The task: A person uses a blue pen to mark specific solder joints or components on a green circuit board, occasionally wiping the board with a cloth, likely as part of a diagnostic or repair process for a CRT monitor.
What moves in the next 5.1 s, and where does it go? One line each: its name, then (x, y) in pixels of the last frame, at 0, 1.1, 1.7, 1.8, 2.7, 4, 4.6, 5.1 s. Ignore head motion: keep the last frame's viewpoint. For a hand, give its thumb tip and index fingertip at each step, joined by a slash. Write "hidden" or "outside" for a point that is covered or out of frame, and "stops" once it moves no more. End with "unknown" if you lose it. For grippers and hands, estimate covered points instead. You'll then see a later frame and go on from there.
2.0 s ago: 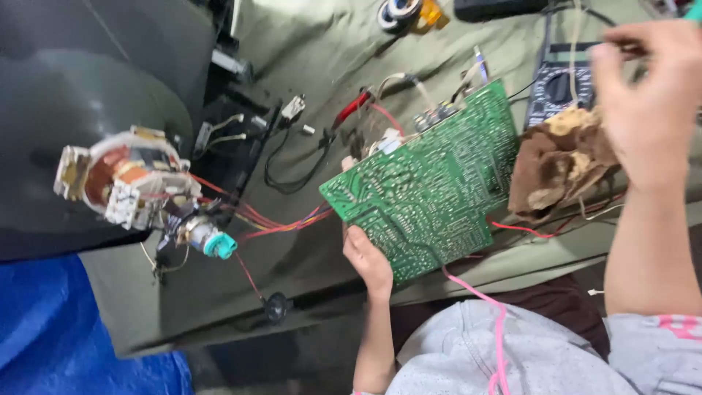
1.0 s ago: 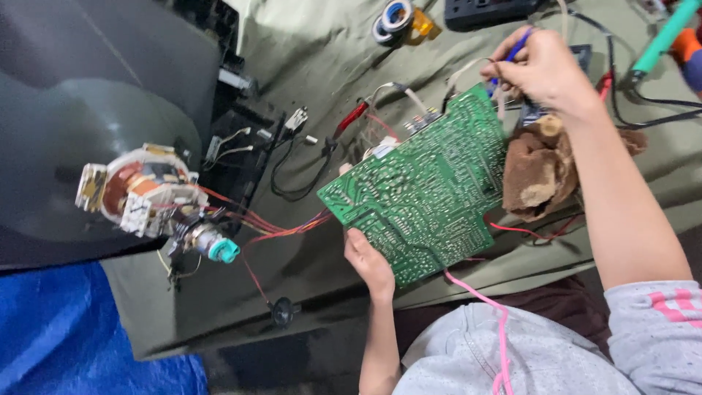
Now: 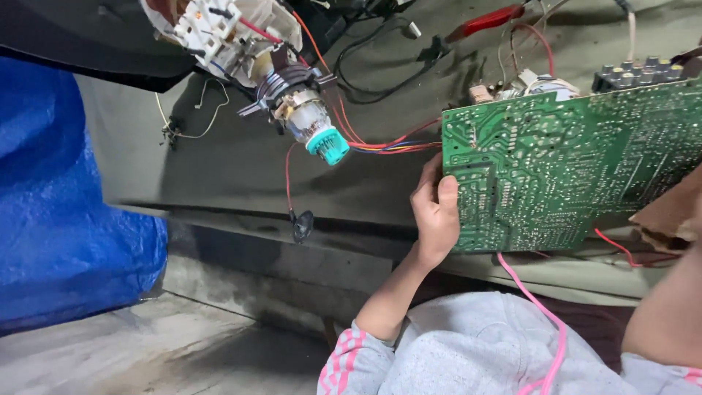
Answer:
blue tester screwdriver: hidden (532, 201) (531, 200) (530, 197) (534, 188) (533, 183) (532, 185) (531, 194)
green circuit board: (570, 165) (558, 155) stops
left hand: (446, 176)/(448, 150) (450, 175)/(455, 149) (452, 173)/(458, 147) (452, 173)/(457, 148) (452, 173)/(460, 151) stops

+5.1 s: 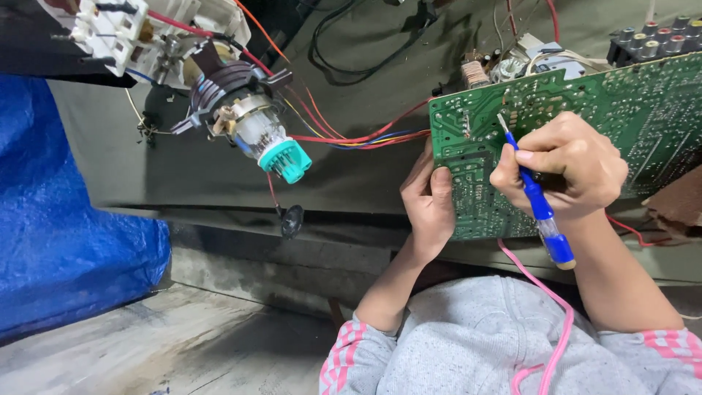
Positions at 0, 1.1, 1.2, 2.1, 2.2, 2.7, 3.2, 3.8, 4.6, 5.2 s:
blue tester screwdriver: (534, 194) (532, 185) (533, 190) (532, 191) (533, 183) (533, 186) (534, 190) (534, 187) (544, 213) (531, 194)
right hand: (505, 144)/(524, 161) (507, 139)/(525, 157) (508, 140)/(527, 161) (510, 139)/(525, 161) (508, 140)/(521, 154) (510, 139)/(525, 157) (513, 138)/(529, 159) (510, 137)/(528, 157) (518, 159)/(539, 177) (507, 149)/(523, 167)

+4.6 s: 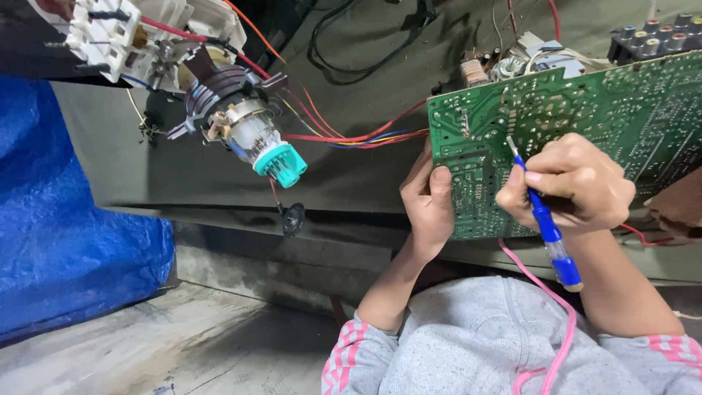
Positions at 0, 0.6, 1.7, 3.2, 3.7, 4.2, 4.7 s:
blue tester screwdriver: (542, 215) (529, 195) (527, 197) (529, 194) (531, 198) (545, 194) (551, 196)
right hand: (516, 160)/(537, 179) (504, 150)/(521, 168) (507, 149)/(519, 171) (506, 150)/(523, 169) (511, 146)/(527, 170) (513, 142)/(531, 163) (511, 142)/(534, 164)

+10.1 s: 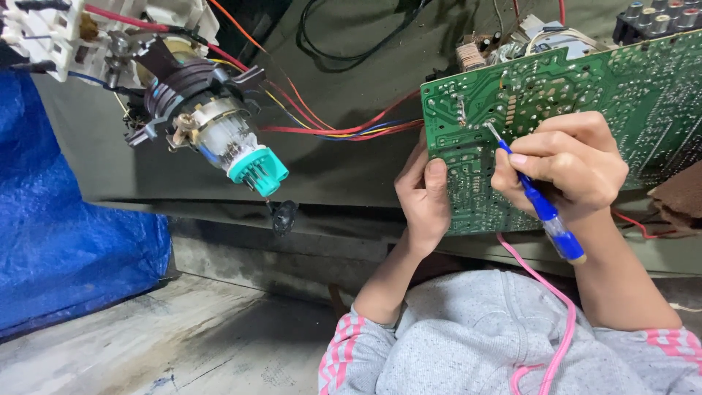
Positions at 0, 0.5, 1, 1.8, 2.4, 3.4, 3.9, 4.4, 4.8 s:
blue tester screwdriver: (534, 195) (554, 191) (554, 189) (520, 197) (520, 199) (514, 198) (510, 200) (487, 208) (481, 204)
right hand: (508, 144)/(518, 164) (511, 140)/(519, 164) (513, 127)/(525, 161) (486, 147)/(507, 164) (490, 145)/(510, 167) (479, 149)/(497, 168) (481, 145)/(499, 171) (465, 159)/(481, 175) (465, 153)/(479, 173)

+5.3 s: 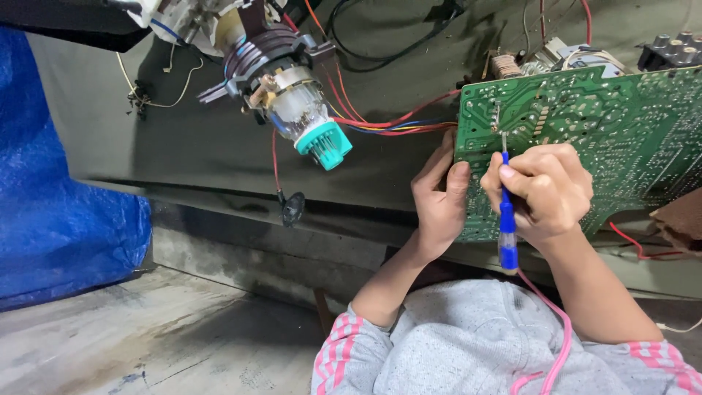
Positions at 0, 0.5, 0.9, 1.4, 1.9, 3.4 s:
blue tester screwdriver: (507, 205) (506, 201) (508, 201) (506, 200) (499, 203) (508, 227)
green circuit board: (591, 147) (592, 146) (592, 148) (593, 147) (591, 147) (608, 180)
left hand: (464, 163)/(468, 137) (464, 163)/(467, 135) (466, 162)/(472, 139) (466, 161)/(475, 139) (465, 162)/(469, 137) (442, 239)/(458, 140)
right hand: (498, 155)/(508, 176) (489, 157)/(503, 174) (493, 154)/(506, 172) (492, 152)/(504, 174) (486, 155)/(497, 173) (489, 216)/(506, 219)

